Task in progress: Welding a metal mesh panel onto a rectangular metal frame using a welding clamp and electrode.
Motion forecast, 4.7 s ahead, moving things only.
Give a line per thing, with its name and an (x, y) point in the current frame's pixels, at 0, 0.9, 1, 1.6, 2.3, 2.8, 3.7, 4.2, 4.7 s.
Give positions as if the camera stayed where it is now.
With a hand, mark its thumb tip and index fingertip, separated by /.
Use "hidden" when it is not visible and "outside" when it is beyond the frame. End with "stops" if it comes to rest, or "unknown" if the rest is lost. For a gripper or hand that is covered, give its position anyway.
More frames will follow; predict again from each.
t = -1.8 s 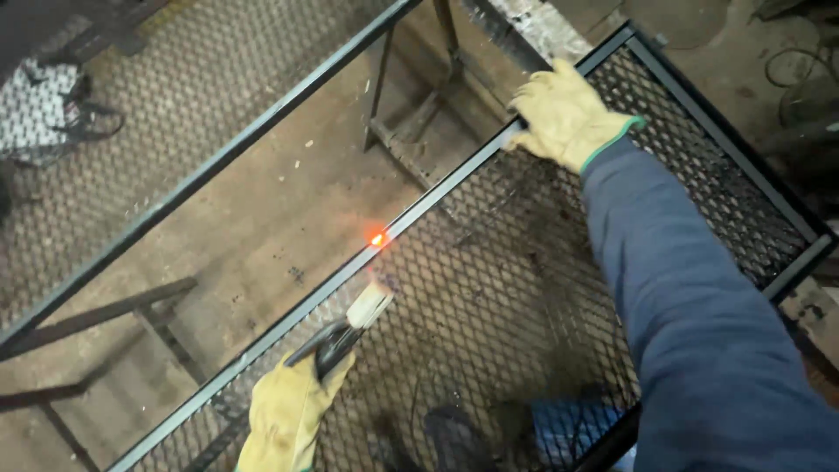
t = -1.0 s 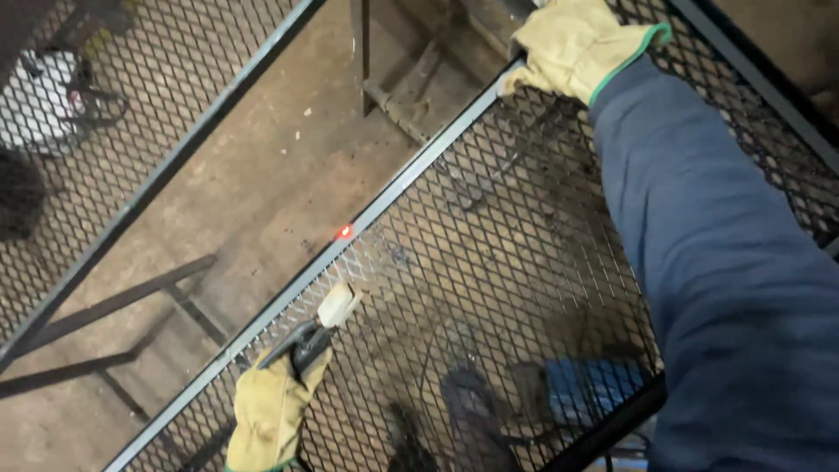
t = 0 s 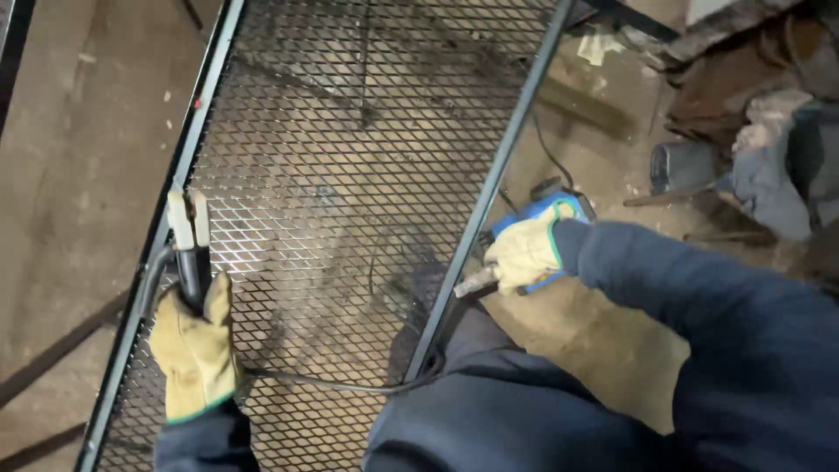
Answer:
electrode holder with white jaws and black handle: (191, 252) (206, 328) (217, 314) (230, 258) (251, 282) (290, 246) (278, 20) outside outside
metal ground clamp: (485, 278) (579, 92) (575, 89) hidden hidden hidden hidden hidden hidden
left hand: (222, 281)/(190, 283) (240, 324)/(219, 322) (251, 318)/(231, 318) (270, 289)/(235, 290) (257, 267)/(241, 249) (289, 232)/(276, 216) (288, 45)/(266, 82) (303, 20)/(280, 51) (298, 1)/(277, 38)
right hand: (509, 283)/(508, 274) (579, 113)/(584, 114) (589, 112)/(582, 114) (523, 46)/(539, 20) outside outside unknown

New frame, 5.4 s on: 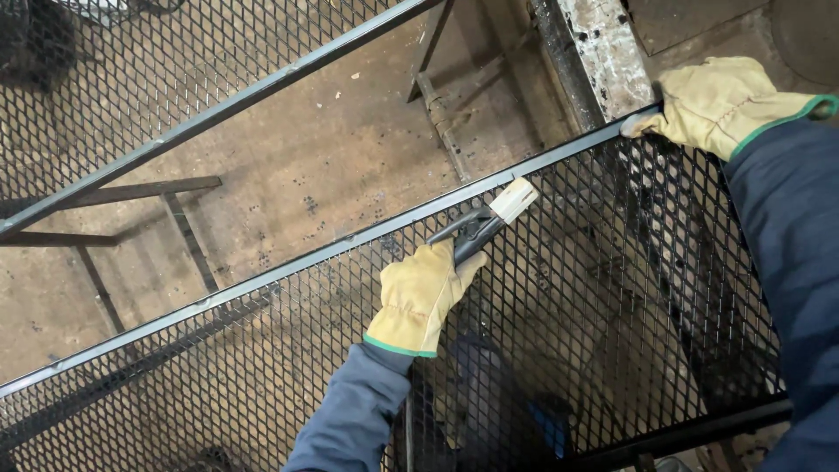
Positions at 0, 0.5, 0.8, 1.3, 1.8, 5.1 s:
electrode holder with white jaws and black handle: (489, 223) (488, 222) (491, 221) (489, 222) (495, 227) (358, 235)
left hand: (480, 260)/(446, 252) (480, 257)/(446, 249) (481, 258)/(447, 247) (480, 258)/(445, 247) (483, 259)/(449, 242) (388, 280)/(380, 275)

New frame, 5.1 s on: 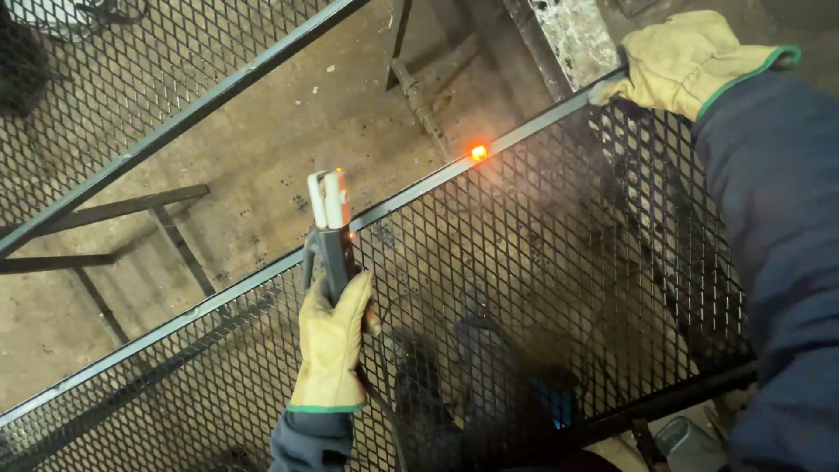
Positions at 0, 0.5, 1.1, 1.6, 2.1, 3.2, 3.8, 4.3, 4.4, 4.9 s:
electrode holder with white jaws and black handle: (333, 233) (287, 358) outside outside outside outside outside outside outside outside
left hand: (366, 276)/(360, 271) (295, 405)/(325, 409) outside outside outside outside outside outside outside outside

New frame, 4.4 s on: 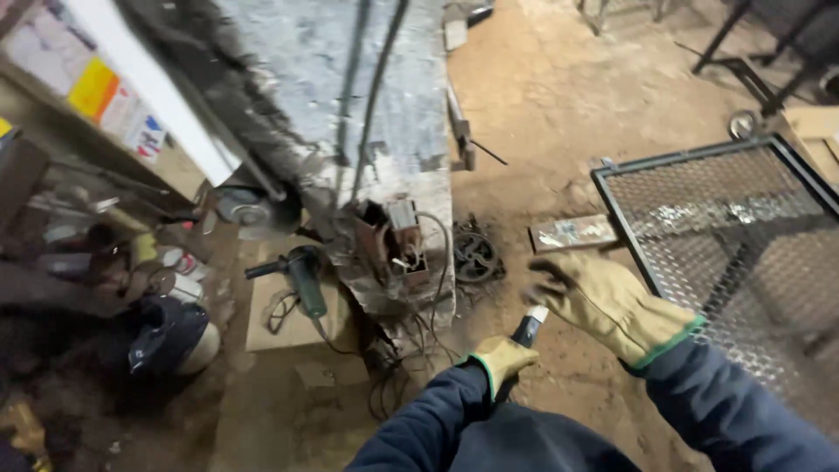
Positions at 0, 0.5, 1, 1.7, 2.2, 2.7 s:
electrode holder with white jaws and black handle: (527, 330) (509, 337) (535, 318) outside outside outside
left hand: (537, 357)/(520, 367) (521, 369)/(504, 380) (548, 345)/(537, 348) outside outside outside
right hand: (542, 292)/(539, 263) (402, 183)/(407, 168) outside outside outside outside

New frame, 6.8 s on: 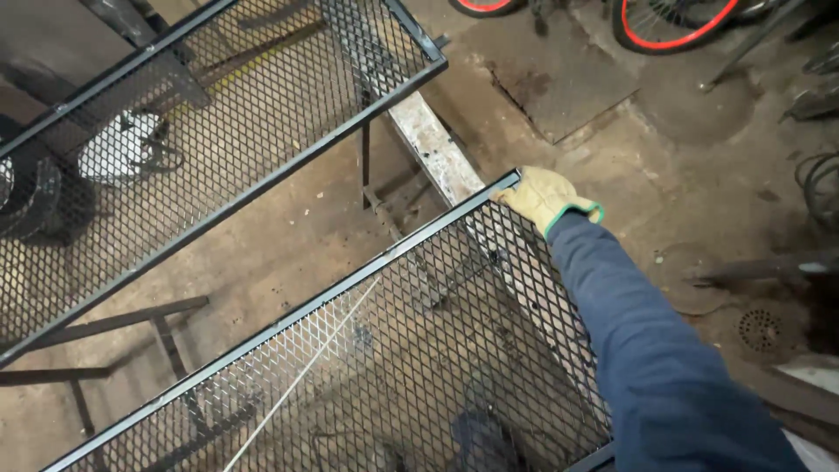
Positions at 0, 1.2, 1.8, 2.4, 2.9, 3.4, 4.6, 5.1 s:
electrode holder with white jaws and black handle: hidden (424, 390) (485, 357) (491, 354) (495, 347) (492, 358) (490, 346) (490, 348)
long welding electrode rod: hidden (479, 254) (520, 248) stops
right hand: (494, 196)/(519, 190) (423, 272)/(458, 215) (421, 270)/(455, 217) (423, 270)/(456, 216) (422, 272)/(457, 222) (423, 271)/(457, 217) (423, 273)/(458, 219) (420, 275)/(457, 227)

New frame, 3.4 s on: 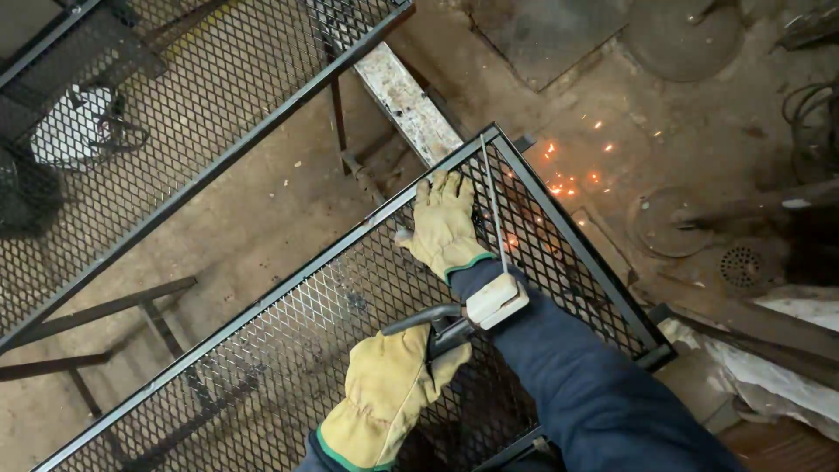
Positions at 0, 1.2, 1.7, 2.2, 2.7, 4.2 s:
electrode holder with white jaws and black handle: (469, 324) (464, 313) (465, 315) (464, 314) (472, 334) (367, 428)
long welding electrode rod: (494, 205) (489, 207) (488, 208) (486, 206) (501, 211) (388, 266)
left hand: (462, 353)/(437, 325) (435, 323)/(447, 330) (458, 339)/(441, 316) (415, 315)/(448, 318) (465, 359)/(454, 322) (377, 449)/(359, 418)
right hand: (398, 238)/(429, 178) (398, 240)/(430, 180) (395, 243)/(430, 188) (395, 244)/(429, 192) (397, 242)/(430, 181) (586, 273)/(615, 245)

